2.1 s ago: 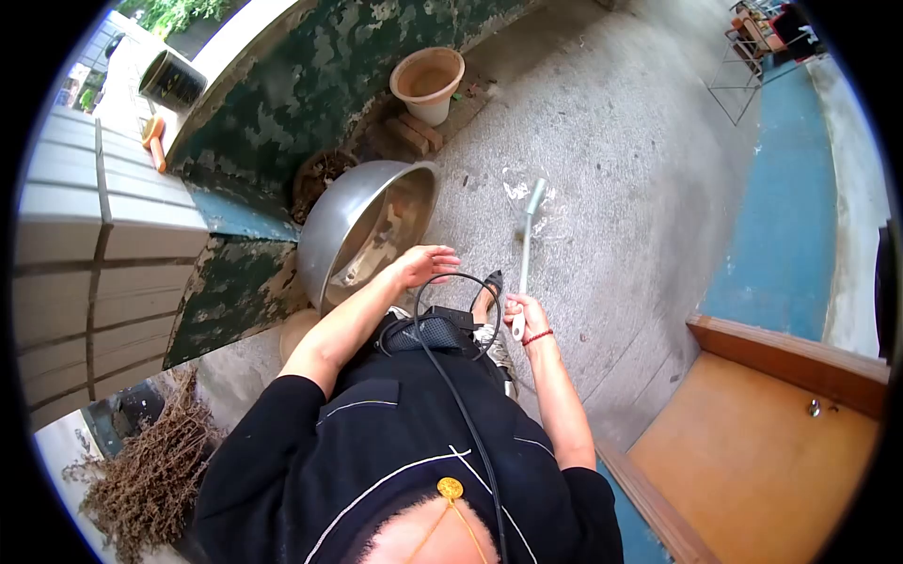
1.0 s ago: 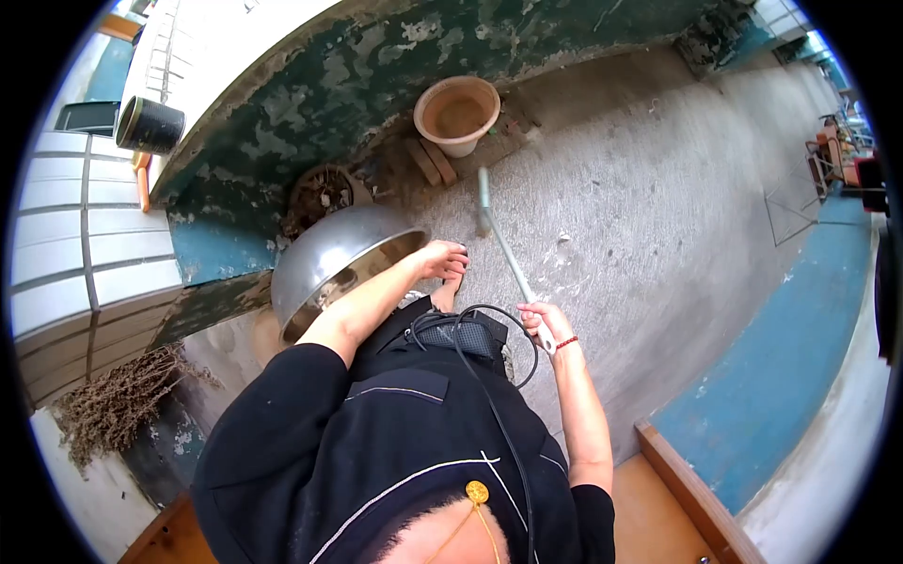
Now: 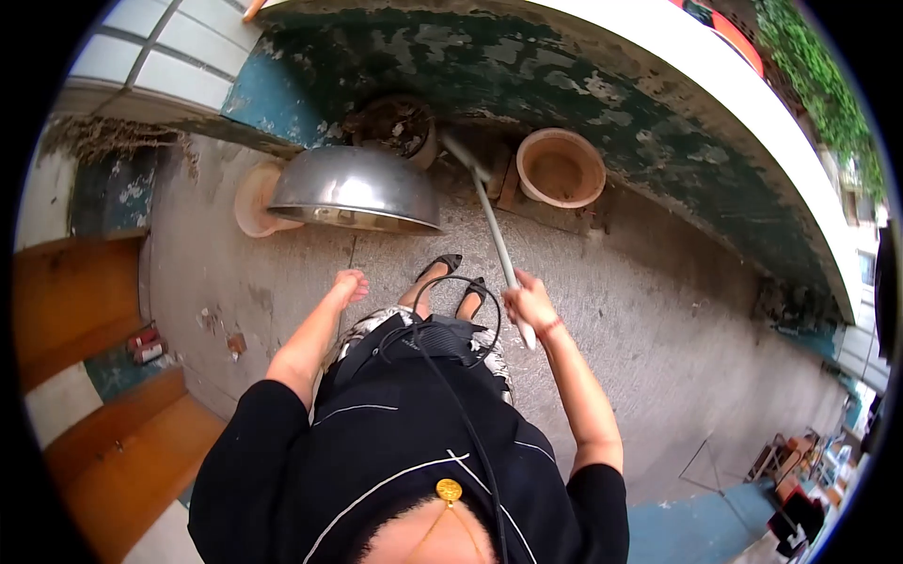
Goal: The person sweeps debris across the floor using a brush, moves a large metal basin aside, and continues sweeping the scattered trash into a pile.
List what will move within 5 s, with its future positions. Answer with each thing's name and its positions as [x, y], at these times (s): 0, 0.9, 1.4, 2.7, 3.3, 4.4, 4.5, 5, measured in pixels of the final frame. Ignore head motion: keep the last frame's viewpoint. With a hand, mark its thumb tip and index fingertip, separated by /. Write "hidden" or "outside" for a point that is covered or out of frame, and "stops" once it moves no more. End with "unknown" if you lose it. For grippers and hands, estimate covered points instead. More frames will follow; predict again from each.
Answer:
pale green long-handled broom: [488, 211] [470, 242] [473, 305] [473, 302] [473, 350] [442, 335] [462, 336] [496, 354]
blue wrapper: hidden hidden [425, 177] [427, 282] [385, 309] stops
left hand: [361, 276]/[364, 275] [325, 306]/[328, 303] [318, 316]/[321, 314] [350, 371]/[353, 367] [324, 405]/[326, 404] [336, 202]/[341, 205] [329, 194]/[339, 199] [337, 210]/[342, 205]
right hand: [508, 293]/[508, 272] [510, 329]/[517, 306] [514, 397]/[518, 382] [533, 382]/[537, 361] [482, 413]/[490, 402] [487, 434]/[492, 412] [486, 439]/[495, 419] [470, 426]/[470, 427]

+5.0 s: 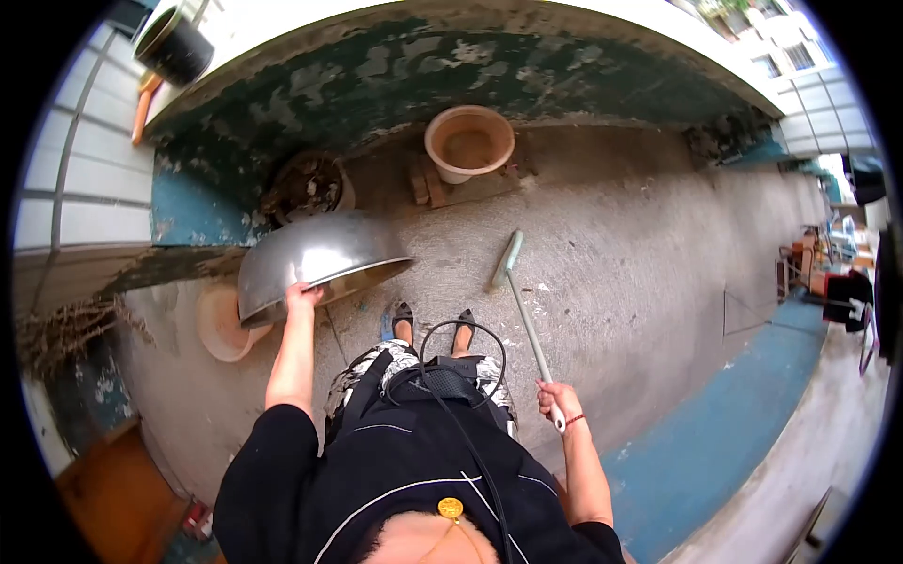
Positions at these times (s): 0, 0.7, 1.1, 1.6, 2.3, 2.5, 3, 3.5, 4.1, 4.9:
pale green long-handled broom: [523, 310] [595, 172] [610, 193] [599, 186] [645, 312] [659, 293] [708, 230] [709, 173] [719, 178] [739, 164]
large metal basin: [319, 265] [384, 244] [407, 243] [418, 250] [458, 245] [488, 236] [544, 188] [542, 144] [529, 137] [513, 134]
small green scrap: hidden [535, 160] [535, 160] [569, 234] [599, 318] [605, 337] stops
left hand: [303, 282]/[305, 275] [391, 263]/[388, 252] [448, 237]/[442, 228] [444, 248]/[442, 242] [510, 240]/[513, 233] [546, 228]/[548, 223] [626, 176]/[625, 172] [621, 126]/[620, 123] [619, 105]/[618, 103] [709, 123]/[703, 130]
right hand: [543, 384]/[543, 385] [604, 212]/[596, 213] [624, 242]/[617, 246] [613, 228]/[608, 233] [637, 346]/[636, 350] [653, 337]/[649, 340] [704, 269]/[702, 270] [709, 202]/[706, 201] [725, 200]/[723, 200] [741, 185]/[740, 187]

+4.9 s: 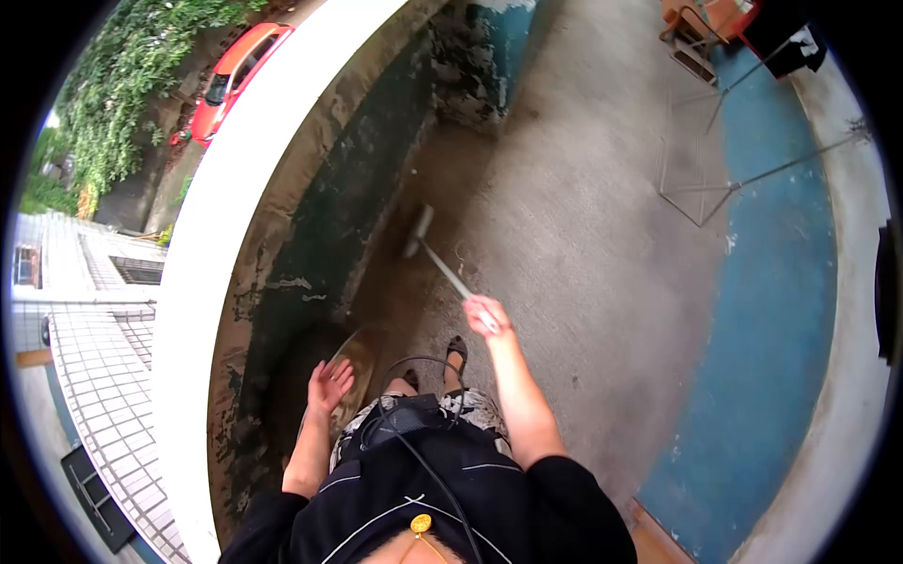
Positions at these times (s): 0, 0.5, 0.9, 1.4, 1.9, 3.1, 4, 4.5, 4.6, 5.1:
pale green long-handled broom: [440, 264] [549, 415] [526, 506] [559, 523] outside outside outside outside outside outside
clear plastic film: hidden hidden [489, 501] [489, 501] [452, 534] outside outside outside outside outside
small green scrap: [535, 463] [535, 463] [535, 463] [535, 463] hidden outside outside outside outside outside
left hand: [322, 363]/[337, 360] [405, 302]/[407, 307] [463, 317]/[463, 319] [552, 405]/[547, 401] [579, 417]/[572, 410] [534, 519]/[532, 510] outside outside outside outside
right hand: [475, 297]/[476, 304] [536, 472]/[531, 473] [495, 517]/[492, 517] [529, 539]/[527, 537] outside outside outside outside outside outside

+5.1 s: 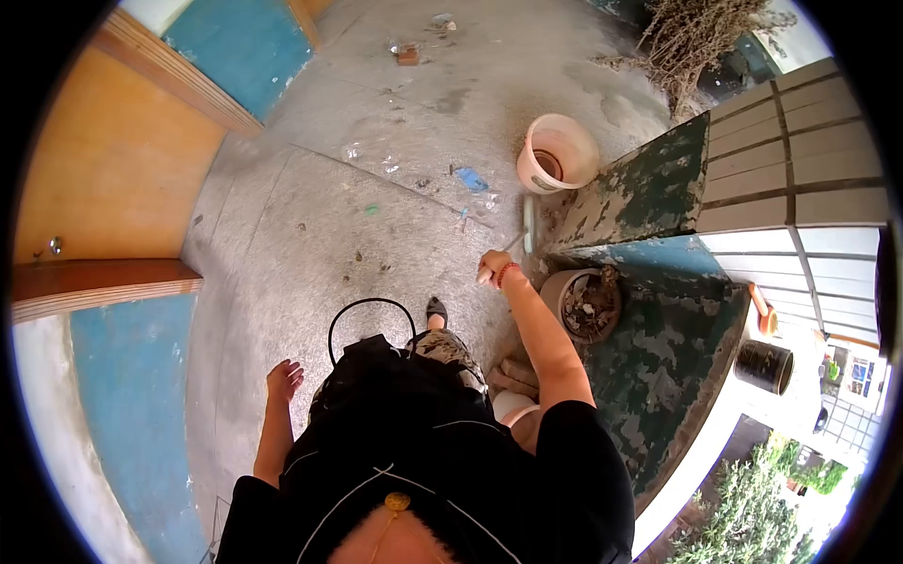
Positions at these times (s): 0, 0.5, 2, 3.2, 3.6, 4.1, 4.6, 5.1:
pale green long-handled broom: [516, 241] [508, 243] [366, 312] [306, 254] [265, 236] [312, 120] [381, 122] [401, 51]
blue wrapper: [470, 179] [416, 145] [429, 143] [429, 143] [429, 143] [429, 143] [429, 143] [424, 96]
clear plastic film: [371, 149] [371, 149] [371, 149] [371, 149] [371, 149] [344, 98] [334, 41] [385, 36]
left hand: [286, 365]/[288, 360] [287, 352]/[291, 350] [297, 411]/[301, 408] [303, 414]/[307, 412] [252, 364]/[256, 362] [220, 320]/[224, 319] [242, 274]/[246, 275] [255, 232]/[260, 234]
right hand: [480, 267]/[483, 270] [530, 290]/[533, 299] [435, 334]/[438, 339] [348, 253]/[349, 252] [296, 210]/[298, 212] [329, 138]/[332, 137] [442, 111]/[442, 111] [435, 63]/[435, 63]

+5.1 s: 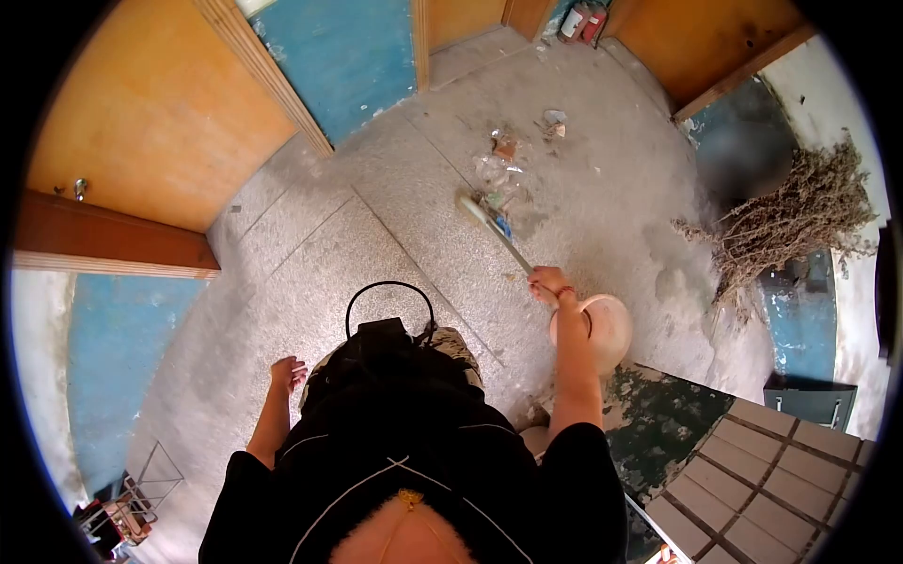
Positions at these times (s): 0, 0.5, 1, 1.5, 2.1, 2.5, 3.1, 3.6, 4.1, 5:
pale green long-handled broom: [505, 241] [503, 256] [513, 223] [571, 170] [649, 229] [638, 139] [713, 243] [696, 221] [703, 175] [652, 130]
blue wrapper: [502, 226] [514, 191] [514, 191] [532, 157] [548, 170] stops
clear plastic film: [495, 171] [505, 131] [505, 131] [515, 122] [508, 143] stops
left hand: [292, 359]/[296, 357] [294, 292]/[297, 294] [316, 165]/[319, 167] [349, 155]/[349, 159] [495, 120]/[491, 124] [513, 115]/[508, 119] [546, 103]/[539, 107] [598, 134]/[589, 137] [604, 137]/[595, 140] [540, 177]/[536, 181]
right hand: [531, 281]/[531, 282] [526, 319]/[521, 320] [490, 222]/[491, 226] [568, 206]/[567, 208] [626, 224]/[629, 226] [639, 158]/[643, 163] [700, 245]/[701, 247] [679, 235]/[676, 240] [715, 216]/[715, 219] [668, 160]/[672, 163]

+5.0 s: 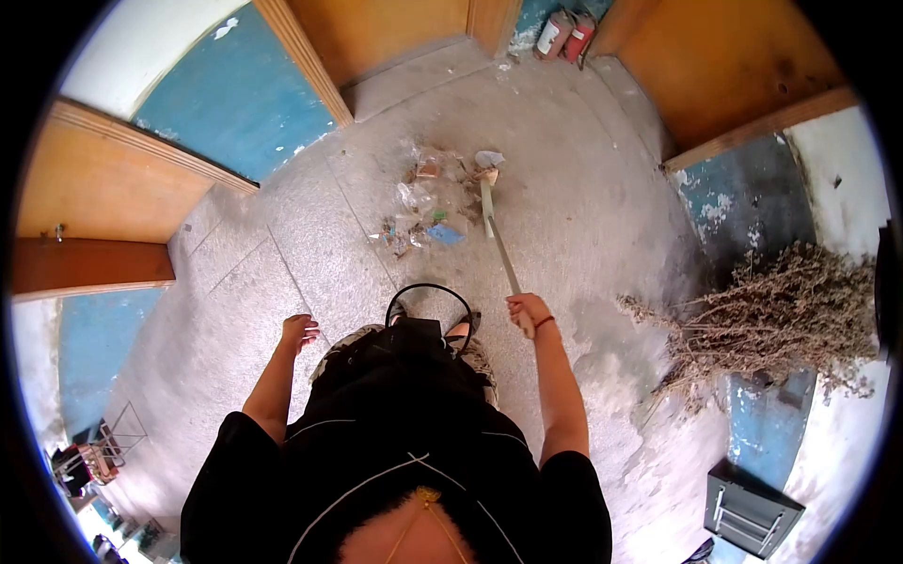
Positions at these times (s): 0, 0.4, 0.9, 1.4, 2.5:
pale green long-handled broom: [501, 247] [513, 179] [501, 174] [469, 118] [386, 127]
crumpled grey and cream wrapper: [488, 165] [488, 165] [452, 177] [429, 198] [429, 198]
left hand: [308, 319]/[312, 317] [287, 349]/[289, 347] [343, 346]/[344, 345] [349, 383]/[348, 380] [265, 305]/[269, 306]
right hand: [510, 298]/[515, 304] [512, 226]/[515, 231] [551, 204]/[559, 205] [493, 156]/[497, 157] [426, 168]/[434, 173]

